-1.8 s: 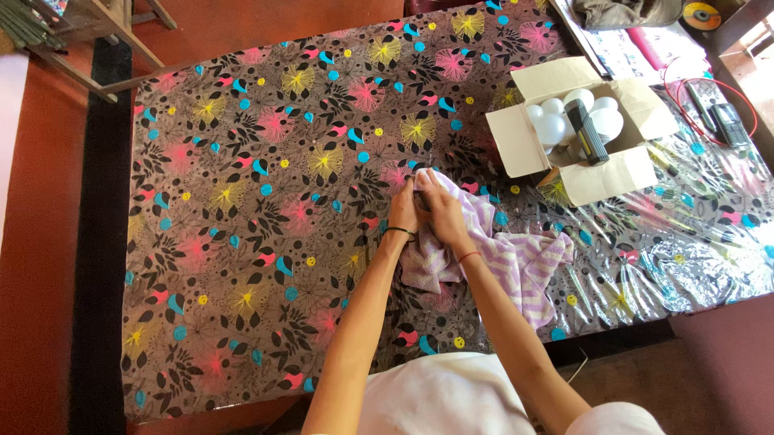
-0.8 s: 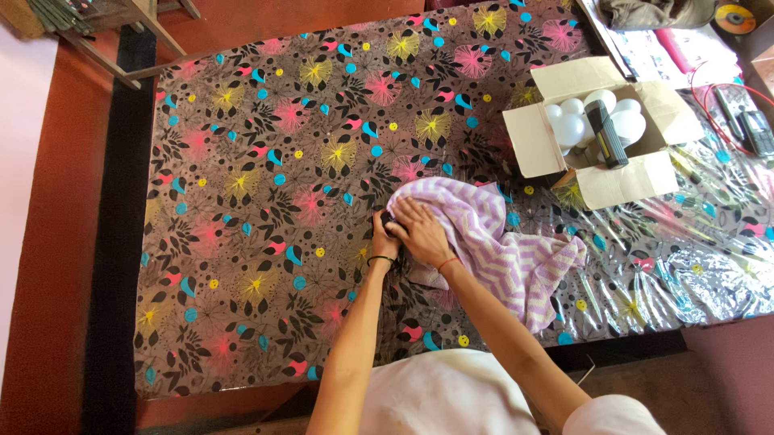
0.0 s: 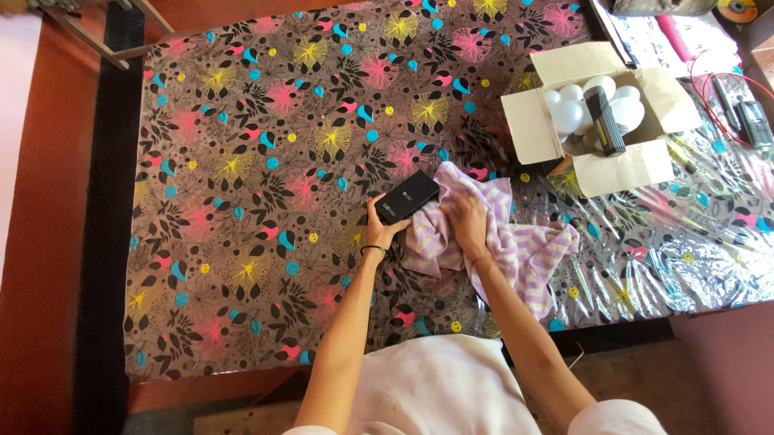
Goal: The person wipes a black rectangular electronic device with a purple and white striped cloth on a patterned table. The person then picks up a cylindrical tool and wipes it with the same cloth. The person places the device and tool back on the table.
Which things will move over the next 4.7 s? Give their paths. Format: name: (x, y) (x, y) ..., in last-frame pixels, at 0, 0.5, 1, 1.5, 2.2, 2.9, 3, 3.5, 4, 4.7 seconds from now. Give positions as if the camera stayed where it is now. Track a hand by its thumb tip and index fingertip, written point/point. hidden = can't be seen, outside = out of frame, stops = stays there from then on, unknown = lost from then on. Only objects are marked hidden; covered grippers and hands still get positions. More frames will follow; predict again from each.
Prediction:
black rectangular power bank: (406, 197) (402, 201) (397, 205) (387, 203) (403, 200) (400, 199) (400, 199) (427, 190) (431, 195) (436, 201)
purple and white striped cloth: (498, 239) (486, 237) (486, 226) (482, 233) (492, 233) (490, 236) (491, 231) (509, 241) stops
left hand: (409, 222)/(383, 196) (369, 198)/(385, 187) (408, 221)/(383, 198) (399, 217)/(384, 197) (407, 223)/(384, 195) (384, 204)/(386, 197) (383, 203)/(384, 196) (421, 202)/(417, 177) (442, 198)/(441, 183) (443, 211)/(438, 189)
right hand: (445, 207)/(451, 197) (386, 226)/(380, 208) (407, 183)/(414, 163) (393, 242)/(393, 216) (417, 185)/(419, 169) (411, 234)/(404, 225) (419, 219)/(415, 211) (505, 198)/(515, 187) (438, 215)/(438, 194) (462, 182)/(448, 171)

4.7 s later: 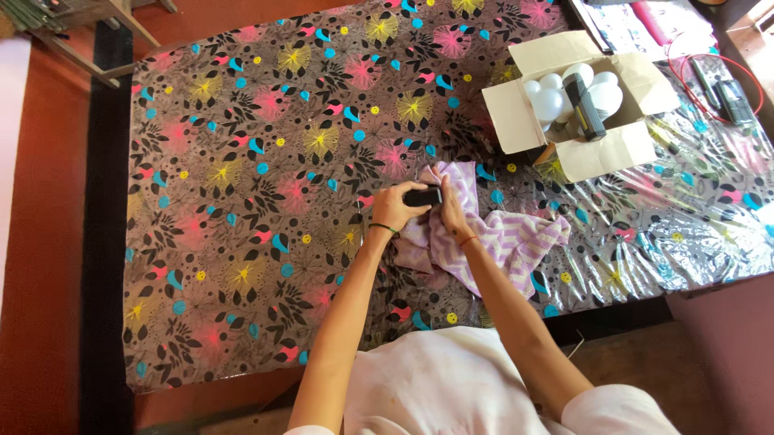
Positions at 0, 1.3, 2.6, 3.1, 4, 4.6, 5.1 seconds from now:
black rectangular power bank: (422, 197) (417, 224) (395, 224) (421, 209) (396, 223) (414, 214) (422, 212)
left hand: (429, 206)/(423, 185) (435, 244)/(397, 199) (409, 231)/(392, 208) (420, 235)/(399, 204) (413, 237)/(398, 207) (419, 236)/(398, 207) (420, 237)/(399, 208)
right hand: (447, 177)/(433, 167) (405, 193)/(406, 185) (402, 221)/(404, 202) (448, 186)/(449, 179) (407, 234)/(402, 227) (425, 189)/(427, 189) (449, 203)/(447, 200)

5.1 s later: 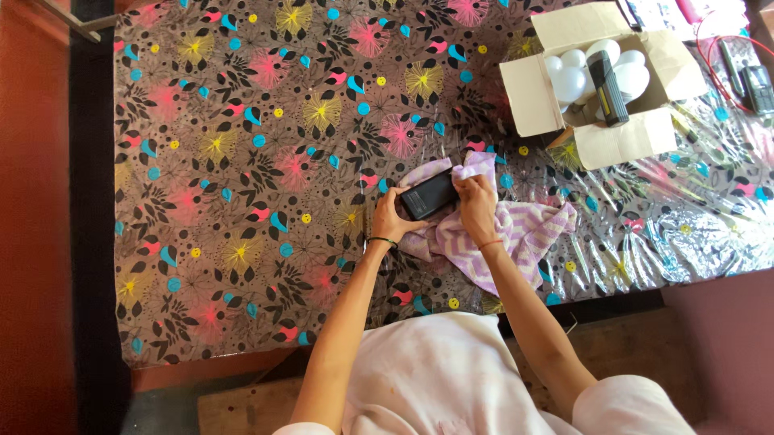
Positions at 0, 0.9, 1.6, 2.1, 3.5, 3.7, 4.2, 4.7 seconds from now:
black rectangular power bank: (429, 196) (430, 191) (417, 205) (438, 198) (409, 184) (398, 187) (386, 192) (383, 192)
left hand: (427, 222)/(405, 191) (422, 200)/(402, 185) (415, 205)/(416, 190) (429, 209)/(417, 194) (414, 201)/(396, 183) (404, 197)/(395, 179) (387, 186)/(376, 179) (342, 191)/(391, 169)
right hand: (459, 188)/(457, 184) (459, 177)/(459, 173) (425, 202)/(422, 190) (472, 189)/(473, 180) (430, 165)/(428, 156) (409, 169)/(408, 159) (420, 175)/(422, 170) (395, 186)/(389, 173)

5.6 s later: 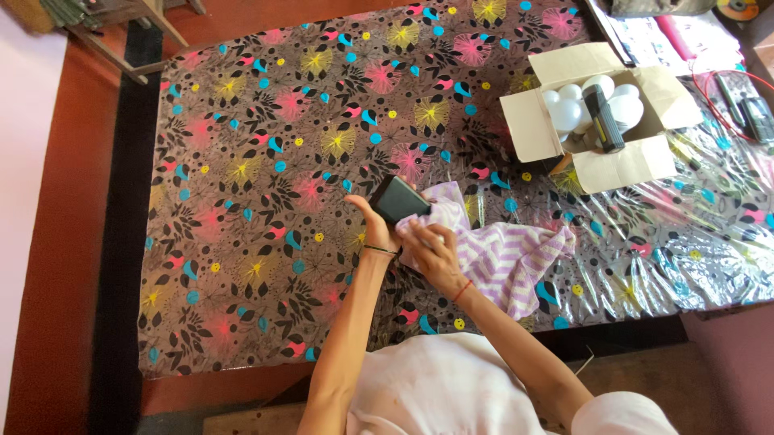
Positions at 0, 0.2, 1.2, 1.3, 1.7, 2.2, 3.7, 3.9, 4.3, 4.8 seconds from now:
black rectangular power bank: (400, 203) (402, 198) (393, 202) (396, 202) (406, 209) (420, 234) (420, 248) (412, 232) (425, 239) (391, 219)
left hand: (346, 200)/(402, 186) (374, 200)/(420, 185) (337, 207)/(382, 167) (339, 204)/(382, 163) (360, 182)/(380, 164) (395, 184)/(414, 182) (399, 197)/(422, 189) (403, 211)/(414, 185) (415, 231)/(417, 184) (336, 200)/(386, 172)
right hand: (411, 246)/(404, 228) (408, 222)/(413, 191) (427, 215)/(436, 188) (428, 223)/(445, 196) (453, 231)/(457, 216) (413, 192)/(408, 184) (413, 197)/(410, 187) (416, 206)/(413, 194) (434, 192)/(434, 181) (417, 212)/(417, 201)

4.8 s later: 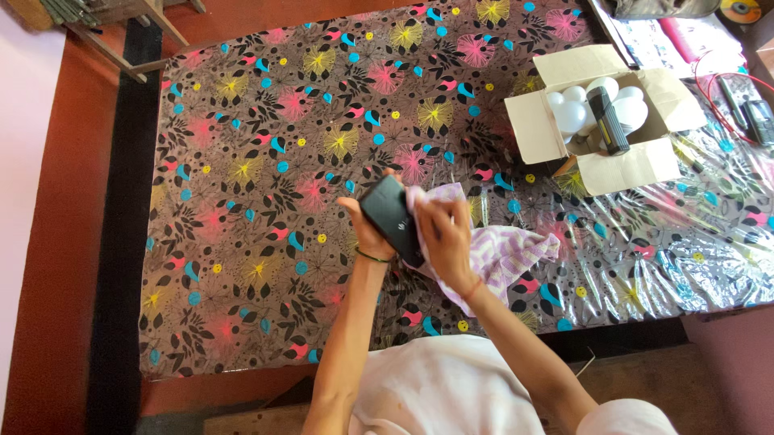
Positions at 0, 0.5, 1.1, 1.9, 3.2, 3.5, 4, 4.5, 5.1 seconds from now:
black rectangular power bank: (393, 220) (391, 219) (399, 217) (420, 250) (445, 208) (445, 213) (440, 219) (436, 210) (423, 215)
purple and white striped cloth: (493, 254) (481, 253) (486, 251) (492, 249) (487, 253) (476, 263) (473, 252) (468, 253) (467, 247)
left hand: (338, 201)/(389, 173) (323, 206)/(387, 172) (343, 215)/(401, 172) (367, 290)/(450, 237) (433, 201)/(443, 181) (441, 203)/(424, 175) (405, 193)/(425, 187) (448, 225)/(435, 197) (407, 179)/(416, 176)
right hand: (420, 213)/(420, 202) (393, 269)/(388, 253) (404, 265)/(414, 241) (416, 261)/(418, 261) (435, 237)/(460, 203) (457, 220)/(457, 204) (462, 209)/(428, 219) (456, 214)/(442, 200) (444, 213)/(430, 225)

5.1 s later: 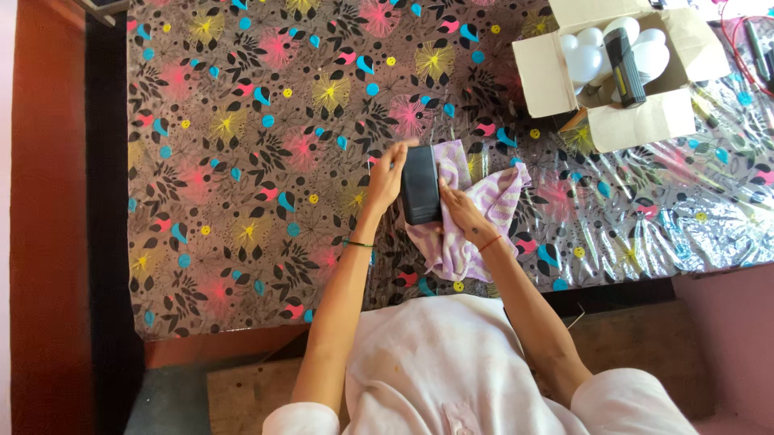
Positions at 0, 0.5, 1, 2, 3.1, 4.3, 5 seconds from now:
black rectangular power bank: (421, 185) (431, 185) (439, 188) (423, 190) (428, 168) (422, 183) (417, 175)
left hand: (404, 147)/(413, 143) (404, 156)/(406, 151) (408, 163)/(410, 149) (411, 198)/(414, 183) (440, 195)/(401, 166) (435, 200)/(405, 171) (420, 200)/(408, 149)
right hand: (443, 182)/(429, 195) (450, 184)/(416, 196) (457, 185)/(425, 193) (441, 192)/(439, 170) (454, 178)/(455, 160) (438, 201)/(440, 176) (482, 148)/(476, 151)

